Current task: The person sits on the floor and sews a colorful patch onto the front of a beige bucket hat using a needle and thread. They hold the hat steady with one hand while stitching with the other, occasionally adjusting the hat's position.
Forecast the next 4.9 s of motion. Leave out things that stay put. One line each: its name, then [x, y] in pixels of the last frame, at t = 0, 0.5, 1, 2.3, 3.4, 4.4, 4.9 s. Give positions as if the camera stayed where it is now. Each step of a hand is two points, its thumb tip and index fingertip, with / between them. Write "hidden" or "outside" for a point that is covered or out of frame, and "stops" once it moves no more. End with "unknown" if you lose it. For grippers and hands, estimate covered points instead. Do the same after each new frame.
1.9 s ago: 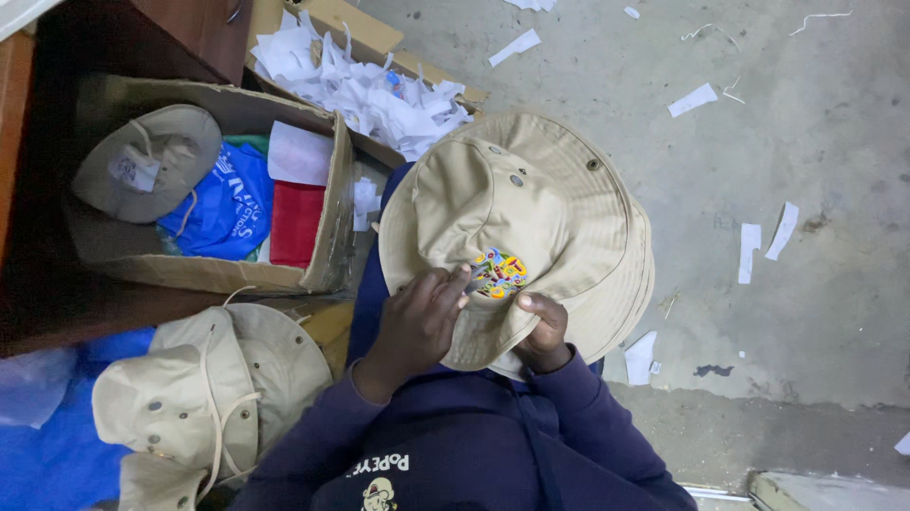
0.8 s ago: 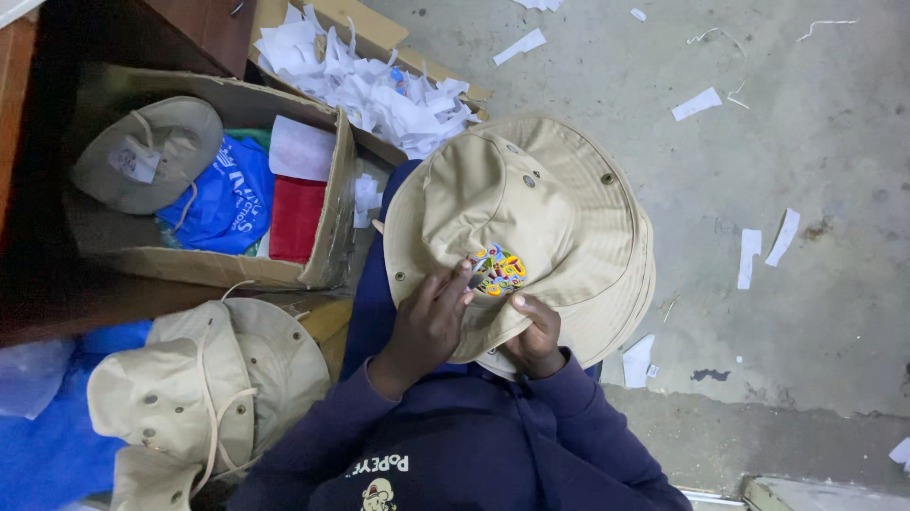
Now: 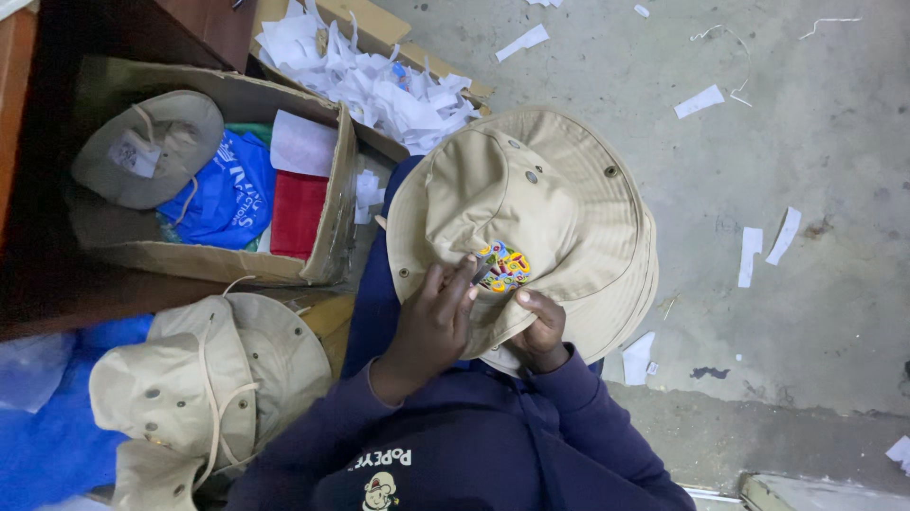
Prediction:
right hand: [517, 307]/[501, 275] [519, 309]/[503, 280] [515, 307]/[498, 272] [520, 307]/[499, 277] [530, 290]/[497, 272] stops

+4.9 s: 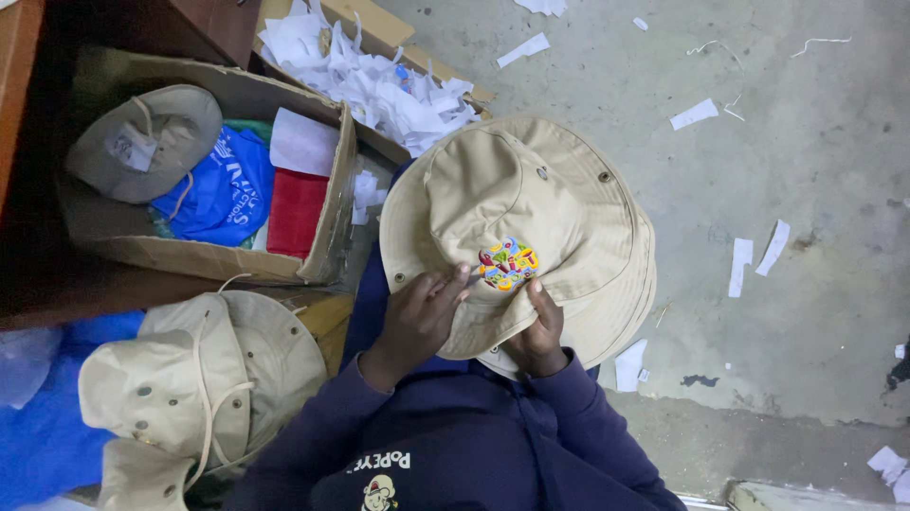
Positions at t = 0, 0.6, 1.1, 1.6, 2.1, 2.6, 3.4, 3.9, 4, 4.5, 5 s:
left hand: [466, 298]/[475, 276] [472, 296]/[476, 277] [473, 301]/[479, 280] [464, 305]/[474, 287] [468, 304]/[480, 282] [460, 306]/[469, 283] [461, 305]/[470, 288] [460, 301]/[470, 288] [462, 299]/[472, 288] [467, 312]/[475, 288] [466, 312]/[474, 297]
right hand: [531, 288]/[504, 261] [532, 292]/[502, 267] [533, 293]/[506, 268] [536, 290]/[506, 268] [541, 296]/[521, 278] [525, 297]/[508, 265] [540, 293]/[514, 270] [539, 296]/[514, 272] [540, 296]/[515, 274] [552, 308]/[537, 296] [553, 309]/[536, 302]

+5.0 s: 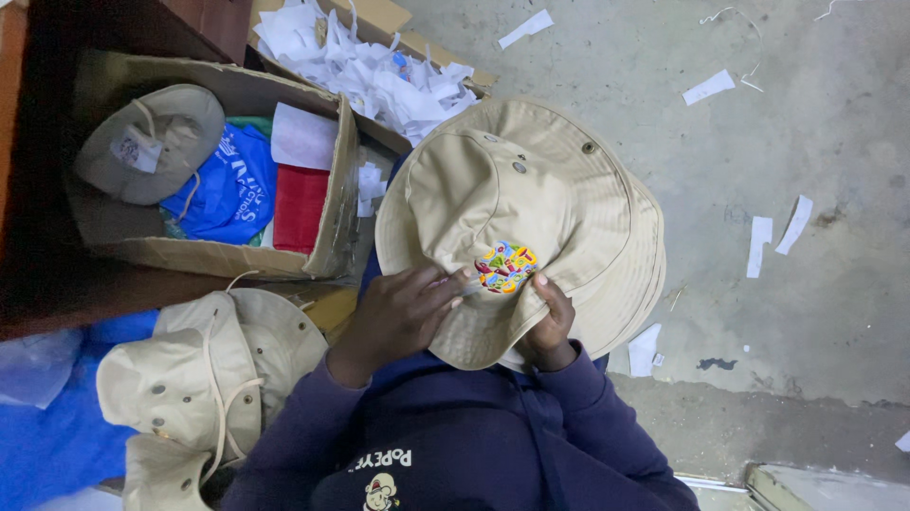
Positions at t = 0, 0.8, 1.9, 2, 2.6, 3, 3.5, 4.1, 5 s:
right hand: [558, 298]/[541, 292] [557, 299]/[541, 280] [547, 299]/[528, 287] [533, 295]/[523, 289] [545, 300]/[523, 284] [546, 293]/[520, 277] [552, 296]/[530, 282] [546, 308]/[540, 285] [511, 305]/[505, 274]

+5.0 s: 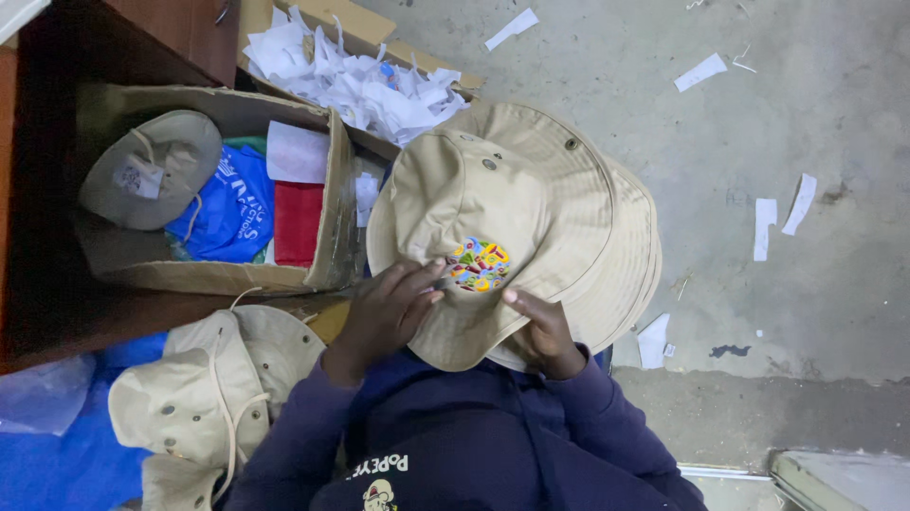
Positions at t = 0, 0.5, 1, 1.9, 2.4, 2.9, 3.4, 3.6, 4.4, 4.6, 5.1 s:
small pink-handled metal sewing tool: [446, 270] [460, 289] [465, 287] [473, 281] [473, 279] [468, 282] [468, 283] [463, 282] [458, 277] [447, 263] [450, 260]
left hand: [447, 304]/[457, 281] [470, 320]/[471, 296] [469, 320]/[472, 289] [475, 313]/[479, 287] [473, 310]/[477, 281] [468, 311]/[476, 287] [463, 308]/[474, 287] [462, 305]/[474, 285] [449, 305]/[462, 282] [446, 292]/[469, 270] [447, 282]/[468, 270]
right hand: [507, 305]/[499, 274] [529, 300]/[531, 271] [524, 294]/[529, 266] [526, 297]/[531, 270] [530, 294]/[534, 270] [525, 292]/[529, 266] [519, 287]/[525, 260] [512, 287]/[515, 257] [529, 290]/[525, 263] stops

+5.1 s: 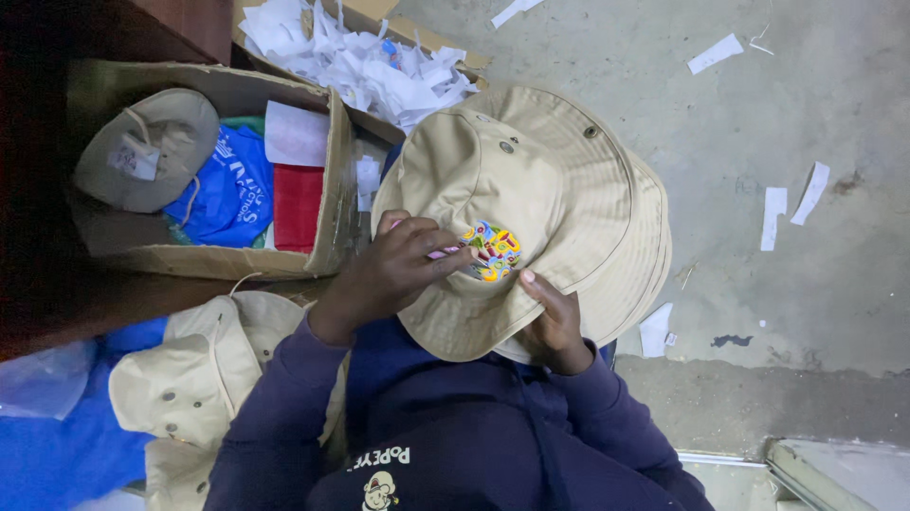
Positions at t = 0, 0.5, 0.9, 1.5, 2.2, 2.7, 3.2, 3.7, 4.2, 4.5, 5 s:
small pink-handled metal sewing tool: [452, 251] [455, 250] [457, 252] [465, 257] [470, 266] [442, 286] [443, 285] [451, 278] [447, 279] [453, 283] [461, 277]
left hand: [449, 274]/[471, 261] [449, 271]/[477, 259] [455, 270]/[475, 271] [461, 279]/[485, 264] [461, 291]/[472, 266] [446, 310]/[462, 283] [449, 309]/[464, 280] [449, 299]/[467, 281] [448, 297]/[462, 278] [464, 305]/[475, 278] [470, 299]/[487, 274]
right hand: [539, 280]/[530, 254] [547, 285]/[534, 260] [553, 284]/[537, 261] [557, 286]/[536, 264] [559, 284]/[533, 264] [567, 279]/[539, 266] [566, 281]/[537, 267] [567, 281]/[541, 268] [557, 279]/[530, 259] [518, 295]/[510, 257] [533, 298]/[528, 271]

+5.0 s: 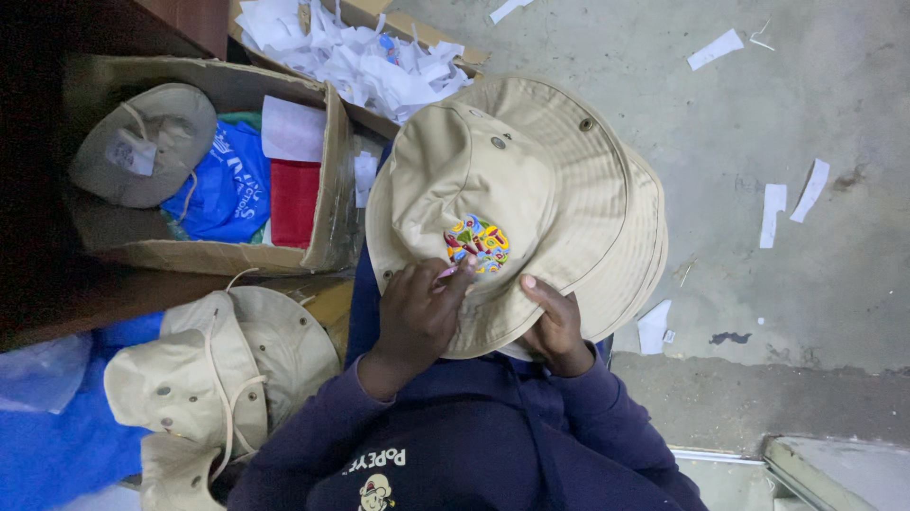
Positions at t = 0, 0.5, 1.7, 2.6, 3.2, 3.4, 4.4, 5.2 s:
right hand: [527, 293]/[523, 266] [525, 290]/[513, 269] [531, 290]/[526, 258] [534, 294]/[525, 276] [542, 296]/[529, 285] [541, 295]/[529, 283] [548, 301]/[540, 280] [543, 297]/[535, 271]

